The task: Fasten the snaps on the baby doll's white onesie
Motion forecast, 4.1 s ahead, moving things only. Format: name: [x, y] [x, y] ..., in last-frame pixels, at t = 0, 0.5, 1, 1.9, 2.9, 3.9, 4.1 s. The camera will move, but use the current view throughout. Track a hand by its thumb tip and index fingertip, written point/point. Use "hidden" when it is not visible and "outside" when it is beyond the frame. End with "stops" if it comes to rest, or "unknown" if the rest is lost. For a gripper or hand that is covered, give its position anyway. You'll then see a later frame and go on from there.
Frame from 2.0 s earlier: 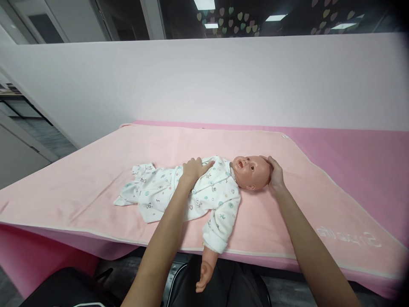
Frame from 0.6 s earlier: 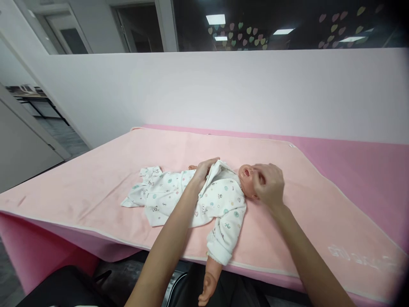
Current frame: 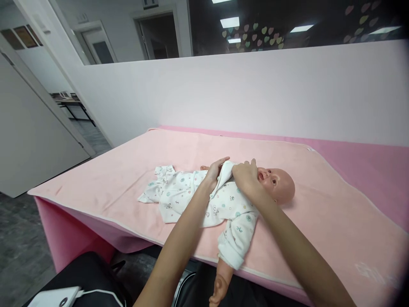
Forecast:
thermometer with blue end: hidden [244, 138] [243, 128] [256, 147] [299, 231] stops
left hand: [228, 159]/[231, 162] [236, 162]/[237, 161] [249, 185]/[251, 184] [247, 184]/[249, 183] [236, 167]/[238, 168] [244, 185]/[246, 180] [243, 183]/[246, 179]
right hand: [241, 173]/[237, 178] [268, 142]/[261, 139] [270, 136]/[266, 129] [286, 148]/[280, 143] [240, 186]/[234, 180] [247, 184]/[245, 180] [247, 184]/[245, 180]

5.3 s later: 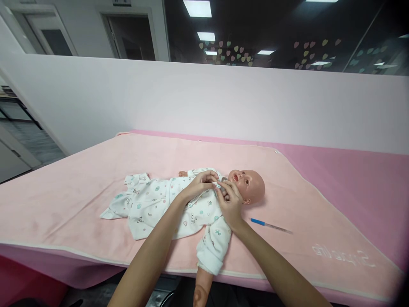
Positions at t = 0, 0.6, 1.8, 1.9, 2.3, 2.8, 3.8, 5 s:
white patterned onesie: [190, 209] [189, 208] [182, 213] stops
left hand: [218, 187]/[218, 180] [215, 188]/[219, 180] [207, 201]/[213, 182] [206, 202]/[212, 180] [204, 200]/[209, 182] [204, 198]/[208, 190] stops
right hand: [220, 189]/[217, 183] [222, 188]/[219, 184] [210, 197]/[204, 192] stops

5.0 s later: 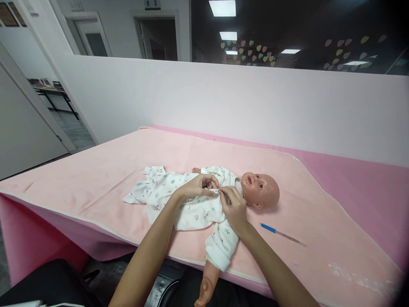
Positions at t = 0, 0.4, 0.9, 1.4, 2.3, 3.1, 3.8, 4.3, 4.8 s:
left hand: [219, 196]/[219, 189] [217, 201]/[218, 190] [216, 195]/[219, 189] [218, 190]/[217, 189] [199, 190]/[202, 185] [194, 185]/[203, 177] [198, 194]/[201, 189] [196, 195]/[201, 191] [196, 195]/[201, 192]
right hand: [223, 193]/[218, 189] [222, 194]/[218, 191] [218, 196]/[217, 189] [218, 196]/[217, 191] [221, 194]/[218, 192] [204, 193]/[203, 192] stops

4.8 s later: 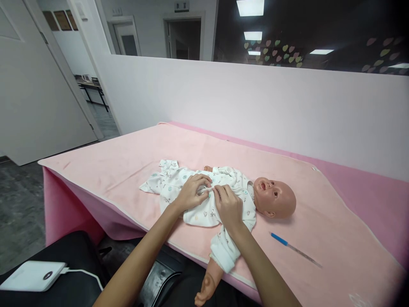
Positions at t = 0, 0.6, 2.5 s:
white patterned onesie: [203, 207] [203, 207] [205, 199]
left hand: [207, 192]/[211, 190] [206, 191]/[211, 190] [188, 186]/[195, 184]
right hand: [216, 191]/[215, 189] [216, 190]/[216, 190] [241, 192]/[235, 188]

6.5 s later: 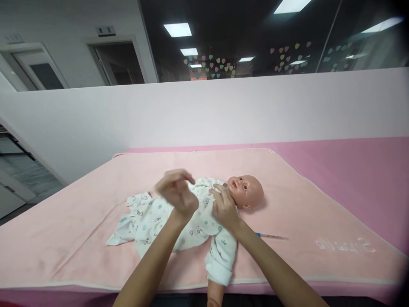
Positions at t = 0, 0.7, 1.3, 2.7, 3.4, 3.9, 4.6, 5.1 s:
white patterned onesie: [194, 220] [186, 218] [186, 216] [185, 215] [184, 215] [191, 222] [189, 228] [190, 228]
left hand: [186, 178]/[187, 176] [220, 196]/[221, 195] [218, 194]/[220, 194] [216, 196]/[219, 196] [215, 197]/[216, 197] [201, 207]/[204, 207] [202, 204]/[203, 205] [203, 204]/[204, 206]
right hand: [218, 200]/[209, 192] [224, 198]/[220, 188] [221, 197]/[221, 188] [222, 197]/[220, 188] [225, 196]/[222, 189] [227, 197]/[221, 190] [209, 208]/[205, 203] [209, 205]/[207, 205]

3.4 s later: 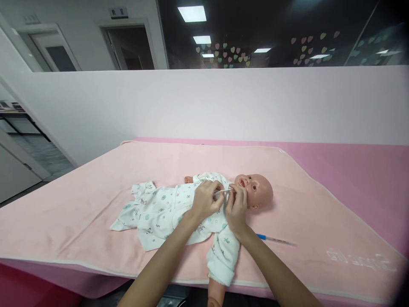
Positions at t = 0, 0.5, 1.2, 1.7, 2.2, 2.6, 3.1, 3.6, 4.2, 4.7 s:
white patterned onesie: [188, 208] [195, 216] [192, 221] [193, 222] [191, 218] [193, 214] [192, 216] [193, 218] stops
left hand: [221, 192]/[222, 192] [206, 201]/[209, 202] [208, 198]/[208, 200] [208, 198]/[209, 201] [210, 201]/[211, 202] [193, 214]/[195, 210] [189, 212]/[193, 210] [190, 209]/[191, 206] [196, 213]/[193, 209] [194, 211]/[192, 207]
right hand: [232, 192]/[229, 185] [234, 194]/[228, 186] [214, 203]/[210, 198] [215, 200]/[212, 200] [216, 201]/[215, 203] stops

